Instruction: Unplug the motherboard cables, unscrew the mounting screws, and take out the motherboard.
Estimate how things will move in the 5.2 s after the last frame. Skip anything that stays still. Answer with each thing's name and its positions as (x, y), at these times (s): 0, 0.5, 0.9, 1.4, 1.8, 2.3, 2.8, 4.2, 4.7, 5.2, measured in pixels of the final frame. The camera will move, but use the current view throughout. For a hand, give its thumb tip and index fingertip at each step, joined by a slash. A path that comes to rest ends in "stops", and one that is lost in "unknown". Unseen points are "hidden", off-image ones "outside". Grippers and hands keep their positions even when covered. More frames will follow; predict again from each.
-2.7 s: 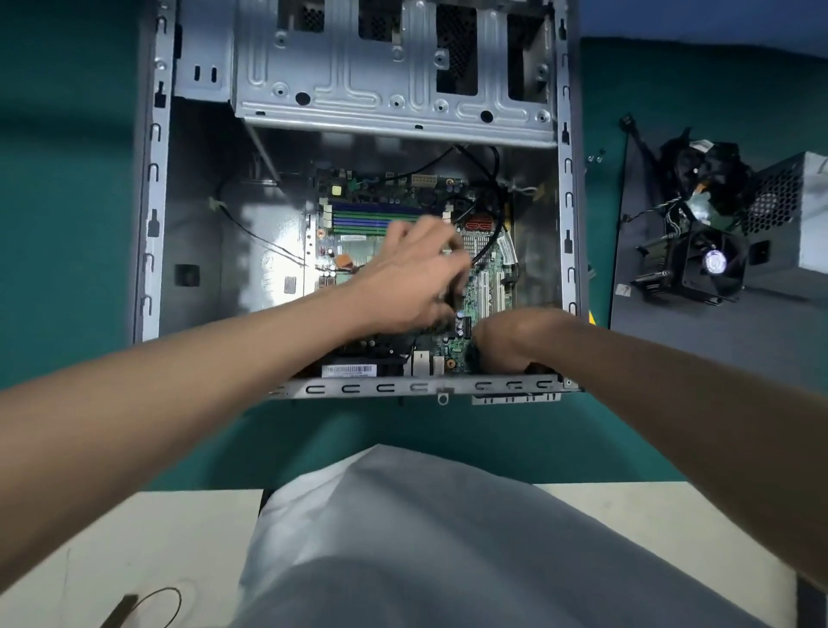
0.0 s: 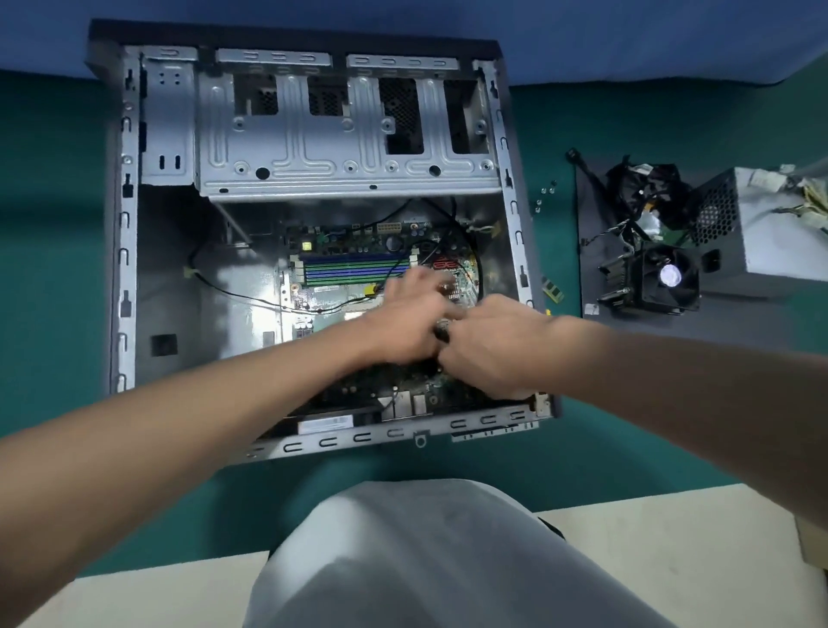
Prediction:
left hand: (440, 340)/(467, 313) (474, 392)/(470, 388) (480, 387)/(466, 376) (479, 368)/(459, 373) (482, 374)/(459, 373) (488, 378)/(458, 382) (484, 377)/(455, 379) (480, 381)/(454, 379) (486, 388)/(456, 384) (467, 386)/(449, 370)
right hand: (454, 354)/(462, 360) (477, 359)/(494, 373) (470, 376)/(498, 378) (473, 375)/(495, 377) (475, 360)/(492, 364) (472, 368)/(484, 370) (469, 368)/(485, 374) (466, 363)/(493, 366) (479, 362)/(495, 364) (484, 353)/(488, 359)

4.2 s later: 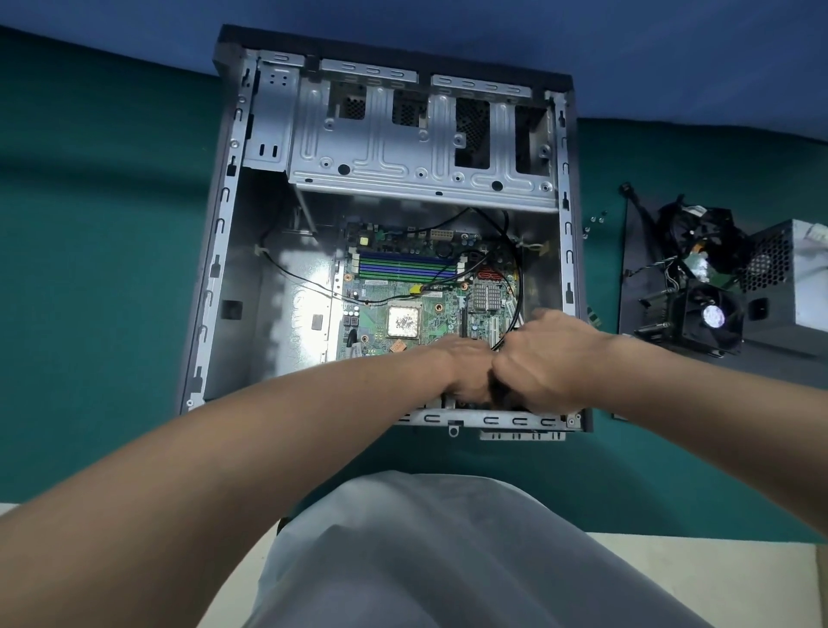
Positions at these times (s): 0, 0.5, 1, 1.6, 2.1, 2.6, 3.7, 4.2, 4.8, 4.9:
left hand: (510, 390)/(485, 385) (516, 397)/(486, 390) (497, 393)/(483, 374) (499, 374)/(492, 371) (504, 380)/(488, 378) (505, 378)/(489, 378) (453, 417)/(467, 399) (490, 396)/(493, 387) (650, 272)/(646, 267) (664, 282)/(657, 280)
right hand: (503, 367)/(530, 373) (515, 369)/(532, 371) (521, 360)/(523, 367) (517, 365)/(539, 370) (515, 361)/(532, 363) (495, 372)/(520, 370) (521, 272)/(537, 280) (527, 266)/(538, 276) (666, 249)/(661, 255) (676, 250)/(674, 257)

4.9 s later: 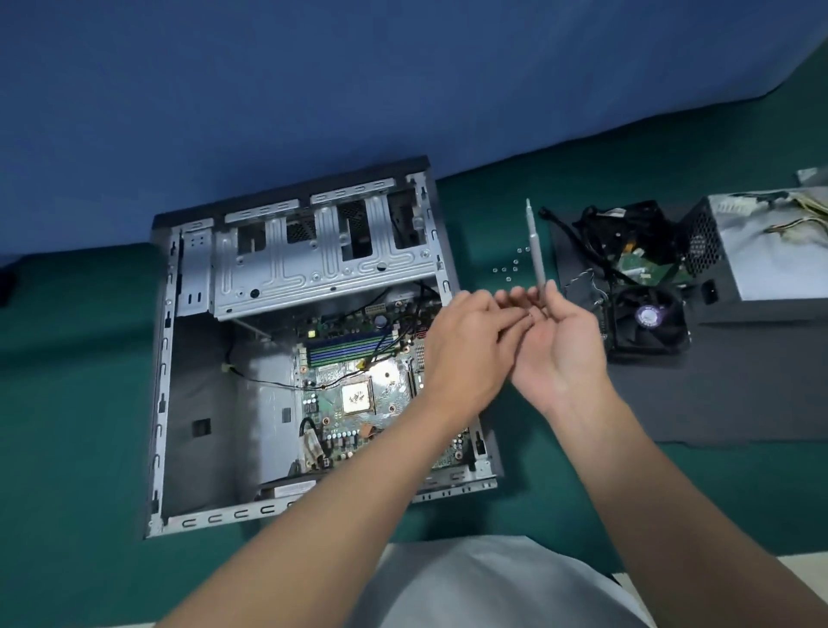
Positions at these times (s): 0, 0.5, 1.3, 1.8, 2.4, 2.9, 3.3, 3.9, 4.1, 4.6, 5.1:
silver precision screwdriver: (536, 254) (513, 281) (496, 256) (362, 315) (376, 314) (377, 307) (333, 335) (337, 487) (348, 557) (357, 565) (328, 520)
green motherboard: (383, 385) (383, 385) (383, 385) (383, 385) (374, 389) (378, 379) (365, 383) (373, 374) stops
left hand: (529, 315)/(530, 313) (499, 329)/(495, 330) (444, 334)/(442, 321) (310, 360)/(295, 356) (293, 351)/(293, 361) (286, 344)/(290, 355) (293, 338)/(306, 347) (326, 442)/(346, 471) (340, 514)/(358, 554) (304, 526)/(319, 511) (320, 509)/(327, 507)
right hand: (542, 280)/(529, 291) (530, 293)/(522, 303) (522, 270)/(506, 286) (388, 312)/(379, 333) (391, 309)/(392, 324) (391, 310)/(390, 320) (358, 328)/(356, 350) (333, 484)/(316, 497) (348, 556)/(328, 558) (358, 567)/(343, 576) (331, 523)/(315, 536)

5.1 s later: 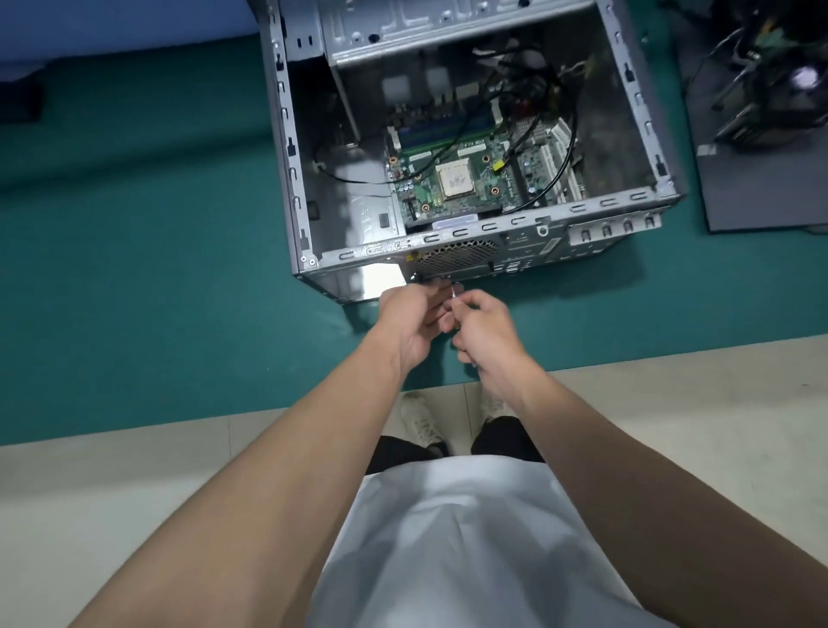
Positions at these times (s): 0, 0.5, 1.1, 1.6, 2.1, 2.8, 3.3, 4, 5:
silver precision screwdriver: (454, 298) (463, 320) (461, 315) (461, 317) (455, 317) (456, 323) (454, 319) (462, 316) (455, 318)
left hand: (442, 292)/(450, 289) (452, 295)/(455, 292) (454, 291)/(454, 288) (451, 293)/(455, 287) (451, 288)/(452, 290) (461, 287)/(454, 285) (462, 291)/(457, 288) (477, 294)/(464, 297) (456, 292)/(456, 295)
right hand: (455, 302)/(443, 311) (455, 297)/(444, 297) (454, 298)/(448, 298) (453, 300)/(450, 299) (446, 307)/(437, 304) (453, 323)/(439, 326) (452, 333)/(444, 337) (463, 343)/(452, 348) (458, 339)/(446, 340)

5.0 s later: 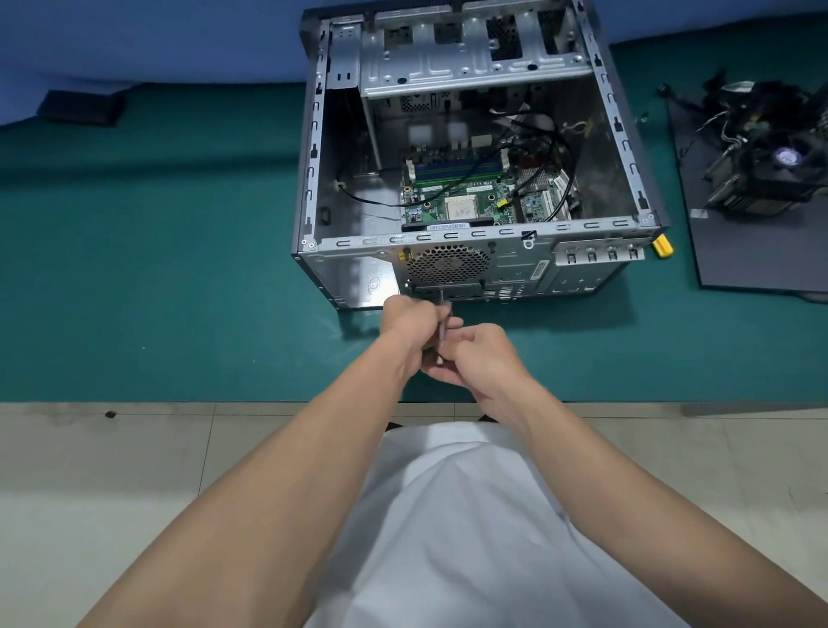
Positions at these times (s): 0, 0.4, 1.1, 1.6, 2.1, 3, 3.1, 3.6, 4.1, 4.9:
silver precision screwdriver: (441, 330) (442, 331) (446, 330) (489, 331) (473, 122) (423, 232) (415, 236) (453, 175) (466, 169) (470, 166)
black port connector with cable: hidden hidden hidden hidden hidden hidden hidden (408, 201) (417, 168) (441, 169)
left hand: (446, 308)/(446, 311) (451, 312)/(448, 314) (460, 312)/(449, 317) (439, 286)/(434, 313) (401, 191)/(390, 229) (389, 189)/(386, 222) (390, 190)/(386, 225) (395, 196)/(388, 229) (397, 164)/(403, 166) (395, 193)/(408, 179)
right hand: (441, 351)/(430, 352) (443, 347)/(431, 347) (441, 344)/(442, 339) (487, 350)/(484, 345) (452, 169)/(441, 170) (423, 255)/(448, 244) (416, 252)/(441, 246) (433, 196)/(440, 210) (422, 179)/(432, 189) (435, 177)/(438, 166)

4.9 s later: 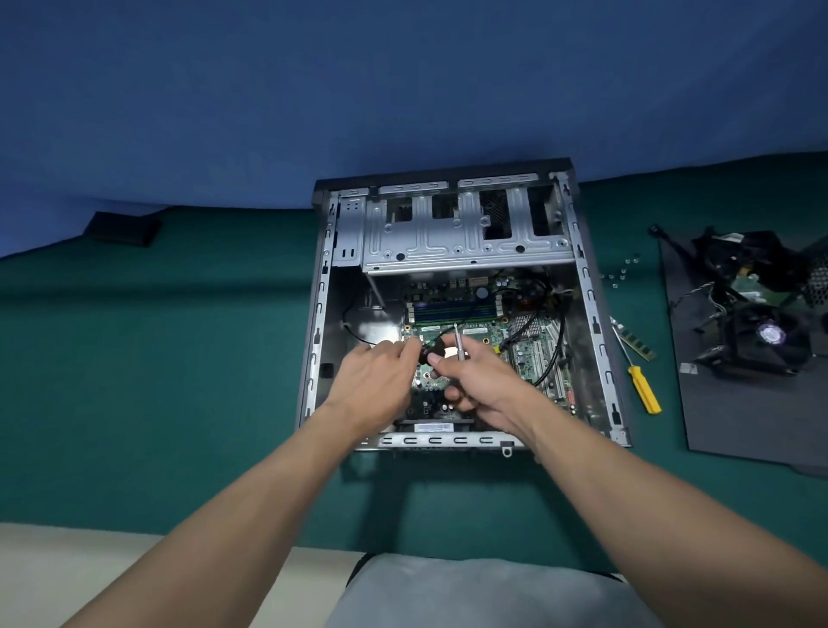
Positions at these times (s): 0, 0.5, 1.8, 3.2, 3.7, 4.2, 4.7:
silver precision screwdriver: (459, 347) (461, 351) (458, 344) (465, 346) (463, 345) (472, 342) (587, 289)
left hand: (390, 373)/(402, 359) (419, 367)/(399, 376) (412, 332)/(404, 340) (420, 335)/(413, 334) (425, 339)/(411, 341) (415, 309)/(408, 330) (537, 304)/(539, 294)
right hand: (426, 359)/(431, 344) (436, 370)/(431, 353) (428, 348)/(424, 339) (433, 347)/(431, 341) (432, 349)/(431, 343) (445, 351)/(445, 347) (543, 294)/(541, 302)

